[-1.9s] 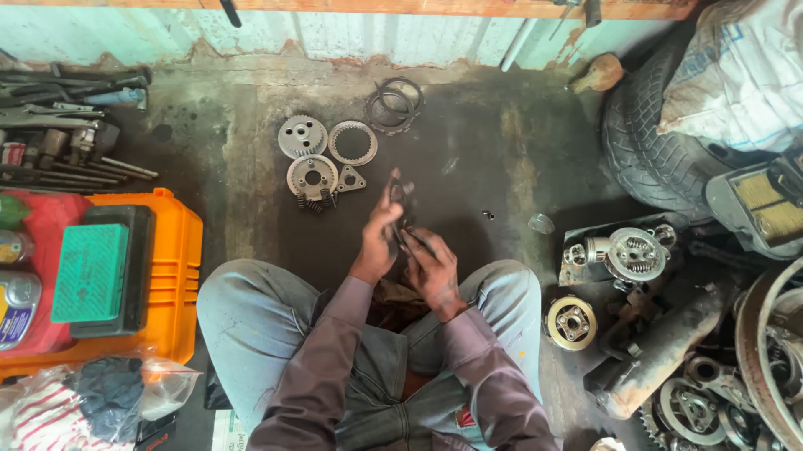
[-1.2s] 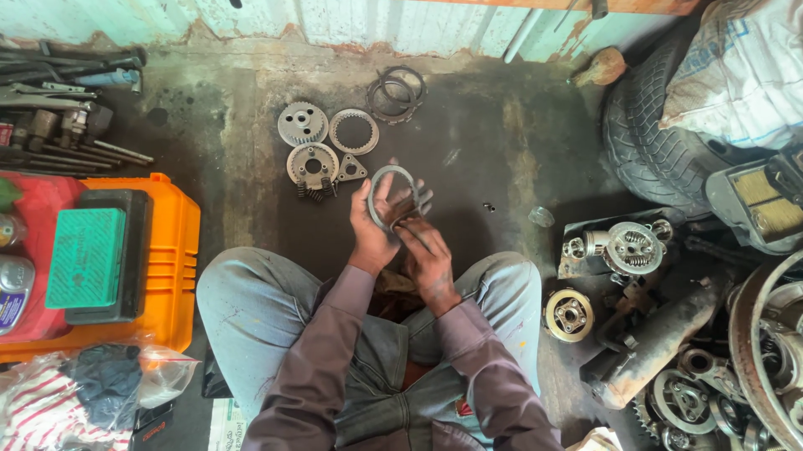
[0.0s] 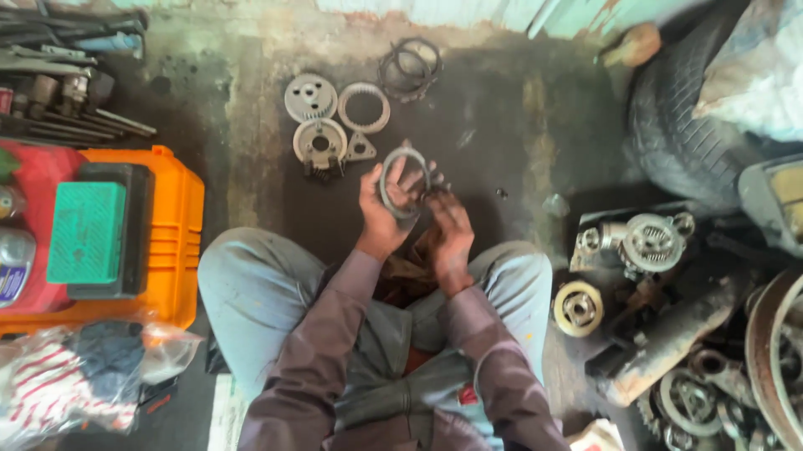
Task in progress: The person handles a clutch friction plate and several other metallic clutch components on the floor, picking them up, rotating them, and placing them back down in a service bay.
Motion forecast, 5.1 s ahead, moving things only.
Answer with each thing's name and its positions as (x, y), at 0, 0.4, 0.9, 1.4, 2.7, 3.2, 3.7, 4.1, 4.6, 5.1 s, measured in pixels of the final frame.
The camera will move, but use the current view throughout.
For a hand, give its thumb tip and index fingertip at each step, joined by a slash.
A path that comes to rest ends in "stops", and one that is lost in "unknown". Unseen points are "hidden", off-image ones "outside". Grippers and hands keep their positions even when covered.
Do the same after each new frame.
small dark sandpaper piece: (432, 193) (435, 195) (437, 207) (409, 216) (412, 212) hidden hidden hidden (465, 206) (430, 213)
left hand: (375, 167)/(411, 144) (374, 168)/(410, 147) (362, 165)/(402, 138) (378, 167)/(413, 142) (387, 158)/(419, 142) (392, 162)/(420, 145) (387, 160)/(416, 143) (388, 158)/(416, 140) (405, 181)/(418, 140) (395, 161)/(425, 143)
right hand: (439, 221)/(431, 199) (444, 230)/(434, 202) (440, 235)/(432, 219) (418, 237)/(408, 225) (421, 235)/(409, 222) (432, 238)/(428, 215) (434, 233)/(429, 219) (425, 230)/(421, 219) (462, 217)/(456, 204) (436, 233)/(427, 221)

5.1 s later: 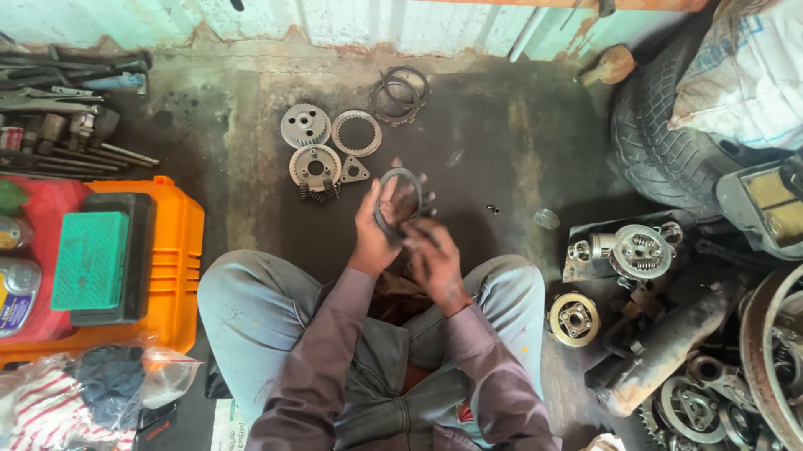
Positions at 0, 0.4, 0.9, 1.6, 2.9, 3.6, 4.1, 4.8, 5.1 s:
small dark sandpaper piece: (409, 229) (415, 221) (421, 212) (399, 230) hidden hidden hidden (409, 215) (419, 220)
right hand: (417, 248)/(406, 237) (419, 246)/(406, 229) (427, 233)/(416, 219) (411, 249)/(402, 242) (425, 246)/(414, 227) (423, 238)/(414, 221) (413, 245)/(406, 228) (416, 235)/(408, 221) (404, 253)/(395, 246)

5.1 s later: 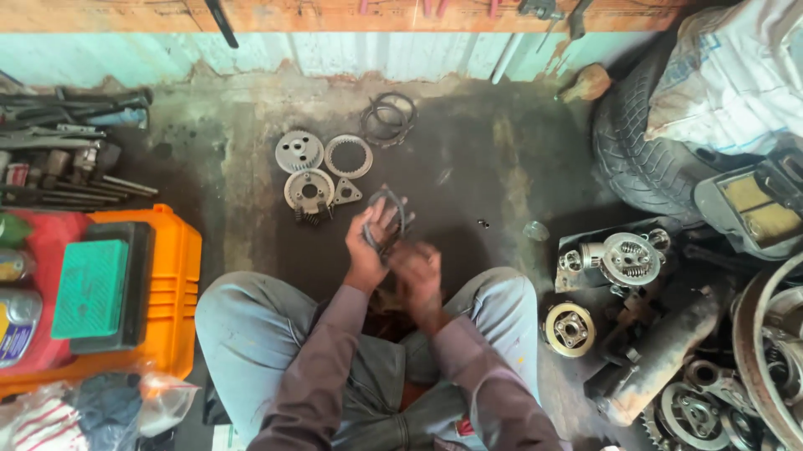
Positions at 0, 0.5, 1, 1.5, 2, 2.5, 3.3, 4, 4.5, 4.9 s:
toothed steel clutch plate ring: (384, 222) (381, 228) (379, 231) (379, 228) (379, 225) (375, 227) (376, 233) (376, 242) (374, 257) (363, 270)
small dark sandpaper piece: (417, 238) (433, 245) (405, 244) (422, 246) (423, 244) (424, 243) (429, 250) (476, 235) (573, 174) outside
left hand: (366, 211)/(389, 189) (358, 217)/(387, 198) (358, 222)/(385, 198) (350, 218)/(380, 194) (346, 210)/(380, 193) (343, 212)/(374, 194) (346, 219)/(375, 206) (349, 227)/(373, 216) (348, 242)/(370, 231) (337, 257)/(357, 246)
right hand: (405, 271)/(395, 265) (427, 240)/(428, 233) (413, 263)/(402, 247) (421, 249)/(420, 238) (420, 247)/(421, 236) (421, 247)/(423, 236) (423, 252)/(425, 242) (465, 231)/(471, 226) (560, 167)/(601, 177) (791, 157)/outside

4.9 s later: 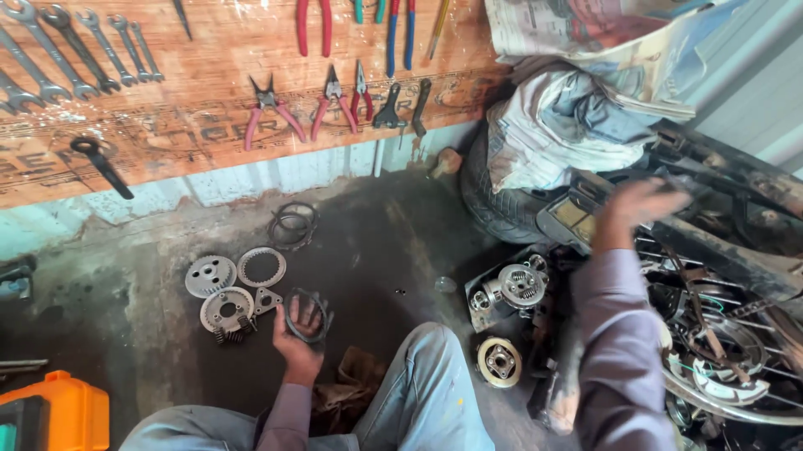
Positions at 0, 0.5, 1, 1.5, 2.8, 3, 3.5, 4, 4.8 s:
toothed steel clutch plate ring: (306, 317) (301, 325) (328, 333) (330, 274) (322, 246) (331, 247) (332, 246) (313, 232) (306, 238)
small dark sandpaper piece: (671, 185) (563, 222) (459, 257) (359, 291) (356, 252) (368, 249) (372, 240) (330, 247) (330, 247)
left hand: (277, 308)/(299, 294) (271, 316)/(294, 301) (302, 321)/(324, 311) (301, 267)/(333, 251) (298, 226)/(324, 216) (312, 228)/(330, 221) (305, 224)/(333, 212) (289, 223)/(314, 204) (280, 227)/(307, 208)
right hand: (659, 177)/(678, 176) (718, 142)/(733, 133) (537, 180)/(546, 154) (364, 303)/(358, 290) (358, 251)/(357, 245) (367, 252)/(364, 248) (367, 239)/(369, 233) (344, 260)/(330, 247) (340, 269)/(327, 251)

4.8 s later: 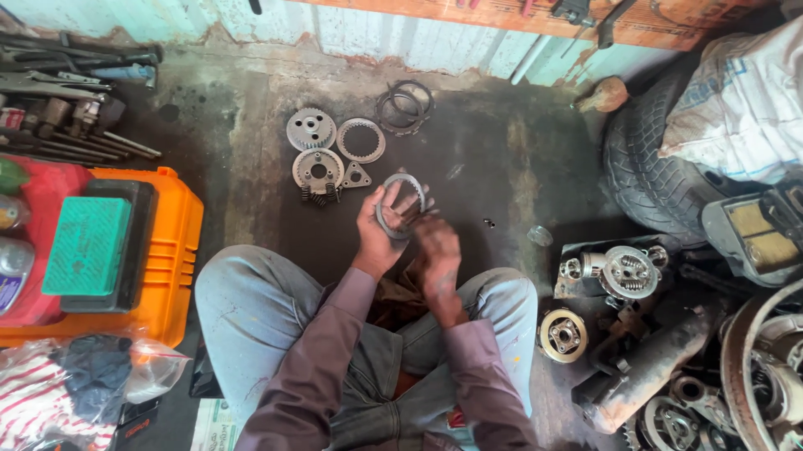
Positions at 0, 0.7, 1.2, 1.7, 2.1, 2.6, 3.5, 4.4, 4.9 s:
small dark sandpaper piece: (422, 222) (412, 219) (471, 221) (447, 224) (406, 233) (402, 238) (409, 242) (446, 231) (442, 222)
left hand: (377, 189)/(405, 172) (371, 187)/(402, 165) (367, 189)/(405, 167) (373, 182)/(407, 167) (383, 195)/(406, 167) (382, 193)/(412, 176) (379, 201)/(401, 177) (376, 201)/(399, 175) (389, 195)/(423, 192)
right hand: (427, 249)/(418, 226) (417, 241)/(409, 228) (467, 218)/(469, 213) (447, 229)/(447, 220) (422, 256)/(407, 236) (413, 254)/(401, 245) (423, 258)/(410, 245) (443, 227)/(444, 222) (441, 222)/(436, 216)

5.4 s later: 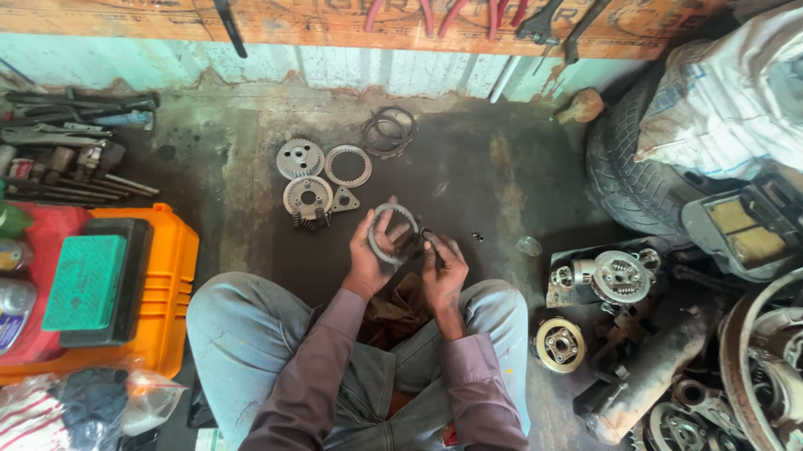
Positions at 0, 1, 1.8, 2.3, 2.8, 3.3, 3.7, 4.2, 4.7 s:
toothed steel clutch plate ring: (393, 233) (382, 231) (384, 232) (382, 231) (374, 235) (376, 230) (375, 231) (379, 222) (379, 224)
small dark sandpaper piece: (425, 239) (395, 254) (385, 262) (408, 246) (396, 250) (393, 247) (490, 250) (384, 253) (387, 255)
left hand: (369, 212)/(398, 199) (358, 218)/(385, 197) (363, 218)/(392, 201) (351, 215)/(387, 201) (344, 216)/(373, 202) (342, 214)/(376, 197) (346, 214)/(376, 201) (353, 205)/(385, 189) (351, 209)/(386, 190)
right hand: (428, 245)/(429, 234) (403, 275)/(392, 255) (392, 280)/(383, 268) (409, 258)/(405, 244) (397, 268)/(393, 252) (399, 267)/(390, 250) (483, 246)/(485, 244) (401, 266)/(389, 253) (404, 273)/(390, 258)

